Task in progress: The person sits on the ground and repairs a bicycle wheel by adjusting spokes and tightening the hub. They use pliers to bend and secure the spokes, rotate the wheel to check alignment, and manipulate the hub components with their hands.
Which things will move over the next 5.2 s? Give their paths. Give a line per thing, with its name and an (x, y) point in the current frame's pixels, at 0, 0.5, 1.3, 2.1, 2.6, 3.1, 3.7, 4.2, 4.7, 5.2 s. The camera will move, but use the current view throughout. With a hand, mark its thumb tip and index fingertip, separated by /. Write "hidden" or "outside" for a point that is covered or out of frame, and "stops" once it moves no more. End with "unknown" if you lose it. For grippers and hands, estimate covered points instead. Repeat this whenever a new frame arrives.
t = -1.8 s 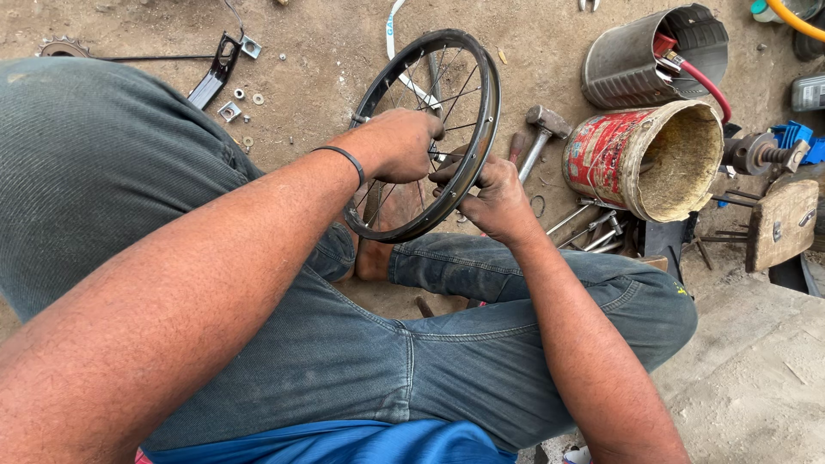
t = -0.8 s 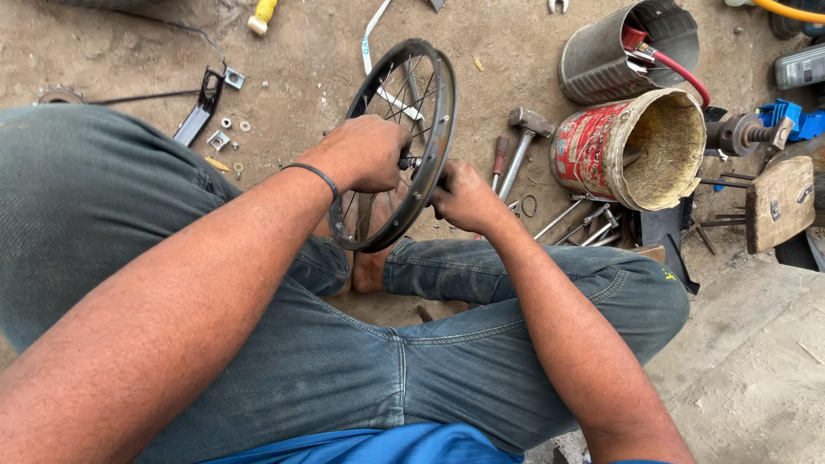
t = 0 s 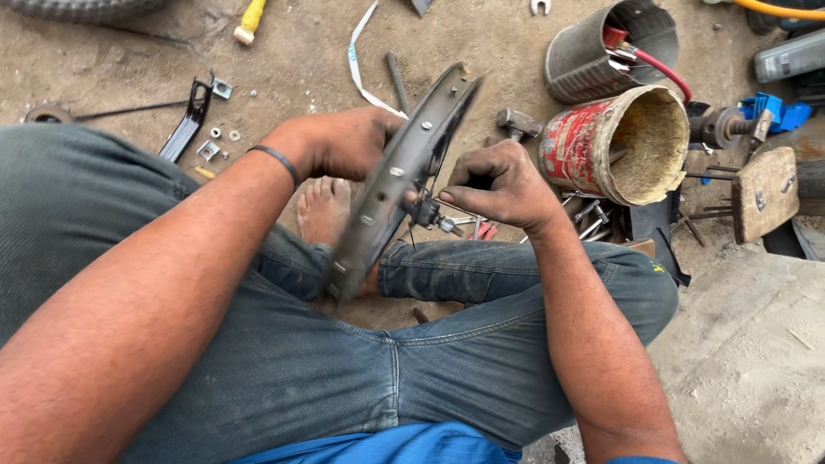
small black spoked bicycle wheel: (402, 187) (452, 218) (412, 195) (341, 169) (339, 175) (360, 161) (360, 168) (372, 179) (373, 180) (373, 160)
left hand: (406, 200)/(419, 175) (466, 202)/(472, 187) (422, 200)/(407, 180) (349, 179)/(349, 167) (345, 181)/(343, 168) (368, 178)/(360, 162) (362, 180)/(360, 167) (380, 193)/(375, 172) (370, 197)/(375, 158) (375, 177)/(354, 163)
right hand: (446, 199)/(464, 199) (484, 169)/(483, 171) (453, 198)/(459, 189) (443, 187)/(450, 180) (426, 210)/(432, 200) (429, 213)/(430, 201) (422, 218)/(437, 210) (416, 227)/(423, 222) (400, 216)/(405, 214) (385, 192)/(383, 198)

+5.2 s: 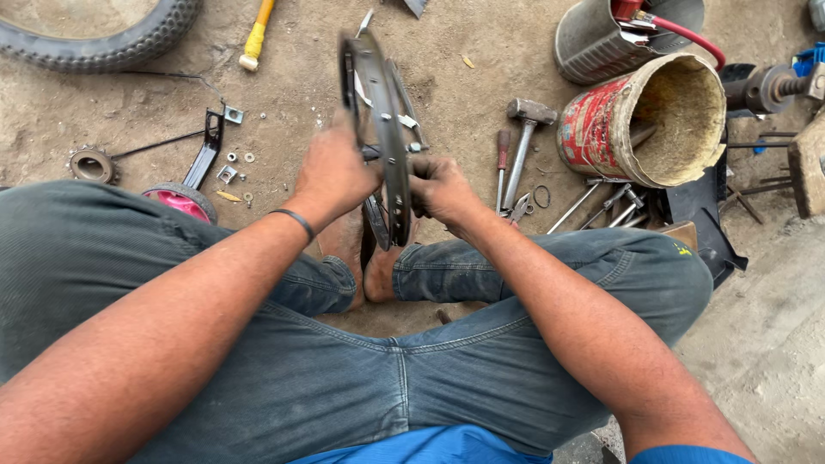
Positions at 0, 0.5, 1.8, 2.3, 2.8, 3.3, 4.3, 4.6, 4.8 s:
small black spoked bicycle wheel: (378, 144) (350, 153) (342, 146) (335, 160) (344, 160) (341, 140) (327, 157) stops
left hand: (382, 163)/(359, 149) (376, 187)/(360, 195) (346, 171)/(340, 188) (355, 199)/(358, 202) (365, 195)/(364, 203) (354, 174)/(349, 180) (345, 197)/(337, 202) (333, 201)/(321, 199) (336, 215)/(324, 215)
right hand: (393, 178)/(391, 184) (355, 243)/(364, 205) (330, 260)/(335, 196) (334, 285)/(338, 217) (356, 272)/(355, 220) (341, 273)/(372, 257) (329, 268)/(350, 257) (344, 260)/(347, 247) (348, 269)/(349, 255)

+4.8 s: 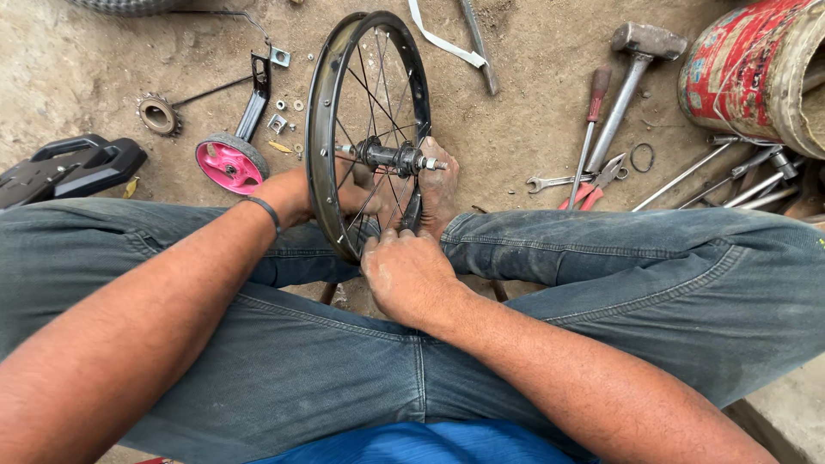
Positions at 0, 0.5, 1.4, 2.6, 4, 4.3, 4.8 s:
small black spoked bicycle wheel: (369, 139) (372, 127) (362, 132) (372, 139) (338, 159) (314, 162) (314, 162)
thin metal wheel spoke: hidden hidden hidden hidden (431, 175) (446, 151) (396, 124)
left hand: (377, 205)/(366, 201) (387, 178)/(377, 185) (341, 170)/(338, 155) (330, 205)/(322, 210) (262, 108)/(264, 94) (290, 95)/(317, 52) (387, 143)/(425, 105)
right hand: (384, 272)/(387, 255) (387, 262)/(393, 244) (356, 263)/(375, 245) (347, 255)/(371, 240) (467, 155)/(469, 151) (451, 157)/(464, 155) (732, 63)/(719, 71)

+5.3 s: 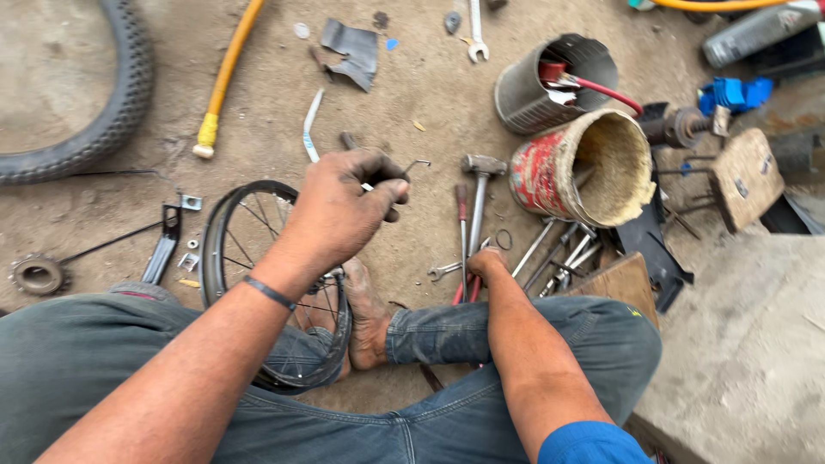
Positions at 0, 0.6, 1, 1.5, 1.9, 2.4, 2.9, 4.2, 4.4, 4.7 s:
red-handled pliers: (470, 277) (507, 225) (425, 296) (436, 262) (435, 256) (433, 255) (432, 280) (431, 271) (437, 280) (440, 286)
thin metal wheel spoke: (407, 169) (403, 191) (391, 223) (403, 229) (405, 225) (401, 226) (401, 233) (410, 255) (411, 266) (416, 274)
left hand: (403, 184)/(404, 183) (402, 205)/(398, 193) (390, 236)/(386, 223) (396, 237)/(389, 227) (399, 232)/(393, 222) (394, 231)/(391, 222) (389, 234)/(398, 228) (434, 285)/(405, 256) (434, 305)/(413, 270) (438, 315)/(426, 281)
right hand: (462, 272)/(468, 273) (501, 196)/(501, 180) (408, 309)/(402, 304) (421, 280)/(412, 260) (422, 273)/(414, 252) (419, 273)/(413, 264) (413, 286)/(410, 288) (402, 286)/(400, 274) (411, 295)/(406, 268) (412, 297)/(414, 285)

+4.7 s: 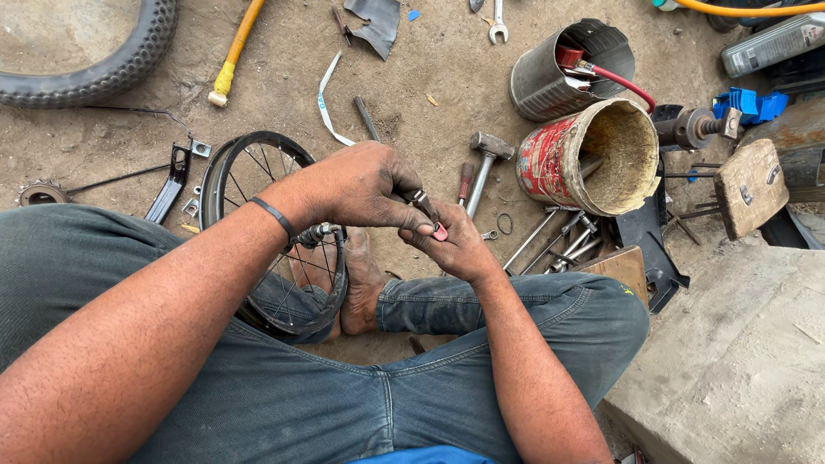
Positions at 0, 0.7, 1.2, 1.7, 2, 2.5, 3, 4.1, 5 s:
red-handled pliers: (432, 222) (441, 209) (437, 210) (435, 212) (436, 214) (432, 208) (429, 202) (425, 197) (420, 203)
thin metal wheel spoke: (409, 197) (428, 169) (432, 166) (430, 164) (430, 169) (418, 175) (412, 153) (410, 160) (406, 171)
left hand: (426, 237)/(418, 209) (426, 185)/(421, 173) (433, 175)/(423, 170) (431, 173)/(416, 165) (426, 177)/(415, 175) (417, 180)/(410, 187) (402, 159)/(402, 164) (405, 165)/(401, 159) (407, 172)/(400, 171)
right hand: (403, 232)/(406, 223) (414, 217)/(415, 221) (413, 215)/(405, 210) (410, 210)/(409, 223) (407, 208)/(413, 232) (411, 209)/(414, 218) (407, 206)/(406, 201) (406, 205)/(406, 209) (404, 206)/(414, 218)

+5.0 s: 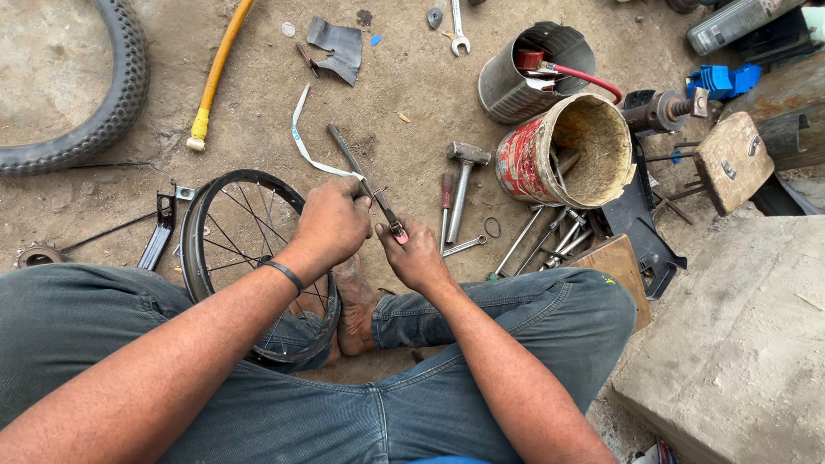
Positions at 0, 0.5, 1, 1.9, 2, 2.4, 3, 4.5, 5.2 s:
red-handled pliers: (393, 223) (397, 215) (409, 220) (407, 224) (408, 223) (413, 221) (421, 213) (395, 215) (395, 215)
thin metal wheel spoke: (371, 196) (382, 184) (393, 187) (393, 188) (392, 189) (396, 194) (400, 189) (397, 209) (384, 246)
left hand: (372, 197)/(366, 197) (378, 191)/(380, 198) (387, 189)/(393, 199) (385, 191)/(390, 199) (385, 190)/(391, 199) (390, 196)/(398, 204) (383, 207)/(390, 203) (383, 222)/(387, 229) (268, 194)/(234, 184)
right hand: (377, 228)/(390, 238) (378, 226)/(382, 230) (390, 226)/(390, 227) (388, 230)/(389, 234) (390, 229)/(392, 232) (390, 223)/(396, 233) (396, 222)/(408, 242) (421, 200)/(412, 196) (427, 207)/(426, 203)

